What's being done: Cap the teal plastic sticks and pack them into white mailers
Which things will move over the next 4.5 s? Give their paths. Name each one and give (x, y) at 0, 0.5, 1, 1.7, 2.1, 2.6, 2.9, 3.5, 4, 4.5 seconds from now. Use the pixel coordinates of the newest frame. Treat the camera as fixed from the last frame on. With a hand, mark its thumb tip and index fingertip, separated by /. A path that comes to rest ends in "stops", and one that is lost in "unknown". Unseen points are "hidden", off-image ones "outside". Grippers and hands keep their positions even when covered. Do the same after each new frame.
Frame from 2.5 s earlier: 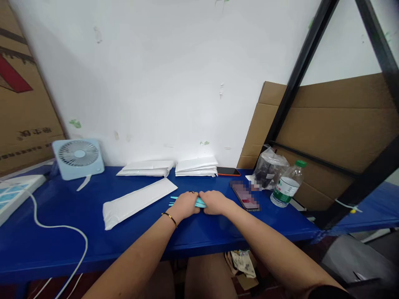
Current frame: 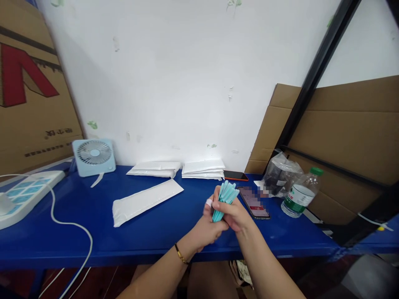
bundle of teal plastic sticks: (224, 202) (238, 208) (228, 203) (232, 200) (242, 188) (228, 194) (223, 180) hidden hidden hidden
white padded mailer: (147, 200) (147, 201) (177, 172) (193, 200) (196, 196) (191, 196) (191, 193) (199, 177) (215, 202) (211, 224)
left hand: (228, 226)/(219, 229) (183, 213)/(185, 193) (171, 171)/(172, 164) (198, 213)/(208, 187) (201, 204)/(208, 194) (204, 203)/(209, 192) (204, 198)/(208, 177) (205, 180)/(205, 163) (201, 207)/(210, 208) (195, 265)/(210, 267)
right hand: (215, 202)/(216, 200) (237, 189)/(240, 204) (221, 190)/(218, 188) (220, 194)/(227, 196) (246, 175)/(243, 184) (232, 183)/(227, 188) (214, 175)/(214, 176) (217, 173)/(210, 159) (222, 224)/(222, 224) (212, 257)/(212, 249)

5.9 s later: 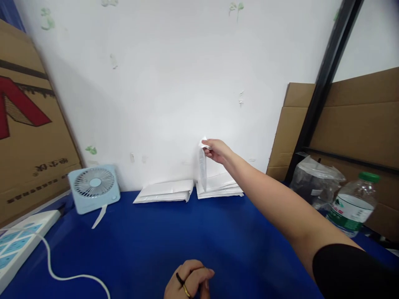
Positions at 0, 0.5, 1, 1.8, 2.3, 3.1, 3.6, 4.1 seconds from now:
white padded mailer: (203, 164) (167, 180) (173, 192) stops
white padded mailer: (221, 181) (221, 181) (218, 177) (221, 209) (235, 200) (227, 199) (209, 201) (191, 205)
bunch of teal plastic sticks: hidden hidden hidden hidden (248, 230) (233, 225) (225, 231) (232, 229)
right hand: (203, 141)/(206, 142) (197, 172)/(199, 172) (235, 168)/(234, 168) (252, 218)/(245, 216) (243, 213)/(241, 220) (243, 211)/(247, 220) (238, 232)/(231, 223) (238, 223)/(232, 215)

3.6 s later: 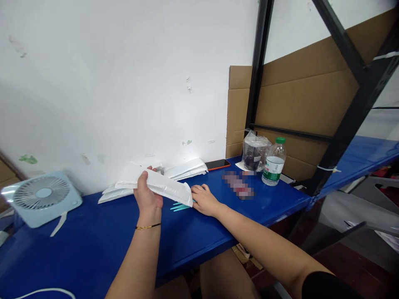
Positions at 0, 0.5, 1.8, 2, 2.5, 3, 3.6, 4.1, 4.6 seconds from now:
white padded mailer: (157, 184) (148, 192) (160, 189) (160, 182) (132, 168) (123, 207) (115, 222) stops
left hand: (145, 172)/(145, 169) (125, 187)/(130, 183) (137, 181)/(140, 178) (144, 168)/(146, 164) (113, 153)/(118, 147) (147, 196)/(143, 184) (176, 193)/(176, 194) (178, 192)/(177, 191) (178, 192)/(179, 192)
right hand: (192, 204)/(188, 199) (189, 197)/(188, 192) (193, 179)/(192, 182) (195, 180)/(192, 182) (191, 187)/(188, 187) (198, 180)/(195, 180) (196, 188)/(196, 187) (199, 186)/(200, 184) (195, 188)/(195, 188)

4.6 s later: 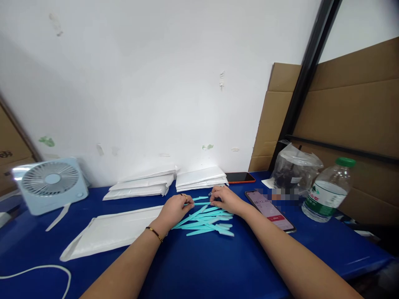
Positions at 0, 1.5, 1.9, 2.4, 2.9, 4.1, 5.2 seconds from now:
left hand: (193, 205)/(193, 205) (191, 202)/(194, 198) (195, 207)/(195, 209) (198, 210)/(197, 209) (195, 205)/(193, 210) (198, 213)/(198, 217) (197, 212)/(197, 206)
right hand: (213, 203)/(212, 203) (226, 207)/(222, 207) (217, 204)/(215, 205) (224, 214)/(224, 212) (217, 206)/(217, 205) (219, 214)/(219, 212) (220, 199)/(222, 200)

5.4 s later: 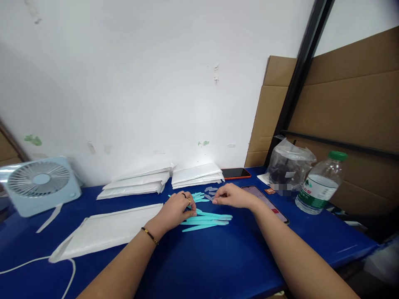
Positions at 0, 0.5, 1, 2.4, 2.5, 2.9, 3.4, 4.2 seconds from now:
bunch of teal plastic sticks: (203, 215) (197, 209) (198, 211) (196, 206) (194, 203) (194, 202) (197, 204) (207, 227)
left hand: (196, 213)/(194, 212) (183, 202)/(181, 197) (196, 205)/(193, 201) (198, 219)/(195, 216) (200, 223)/(197, 223) (192, 207)/(187, 204) (193, 212)/(190, 214) (209, 247)/(210, 218)
right hand: (215, 204)/(217, 206) (217, 196)/(218, 196) (219, 219)/(217, 216) (219, 199)/(219, 201) (218, 209)/(219, 209) (217, 198)/(219, 197) (221, 213)/(222, 212) (237, 201)/(230, 199)

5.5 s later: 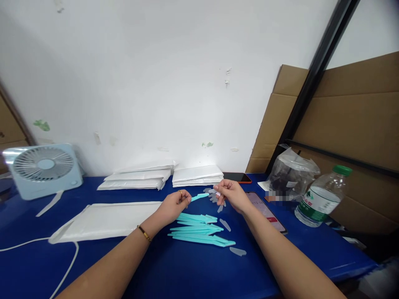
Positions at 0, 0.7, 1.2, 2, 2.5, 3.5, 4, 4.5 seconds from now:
left hand: (192, 198)/(189, 203) (186, 200)/(186, 202) (193, 214)/(191, 216) (190, 204)/(189, 207) (191, 204)/(190, 206) (191, 209)/(189, 210) (192, 209)/(192, 207) (187, 210)/(185, 212)
right hand: (215, 187)/(219, 191) (212, 191)/(213, 195) (222, 210)/(221, 208) (220, 206)/(215, 206) (209, 205)/(206, 205) (216, 208)/(211, 207) (209, 207)/(204, 205) (241, 253)/(238, 244)

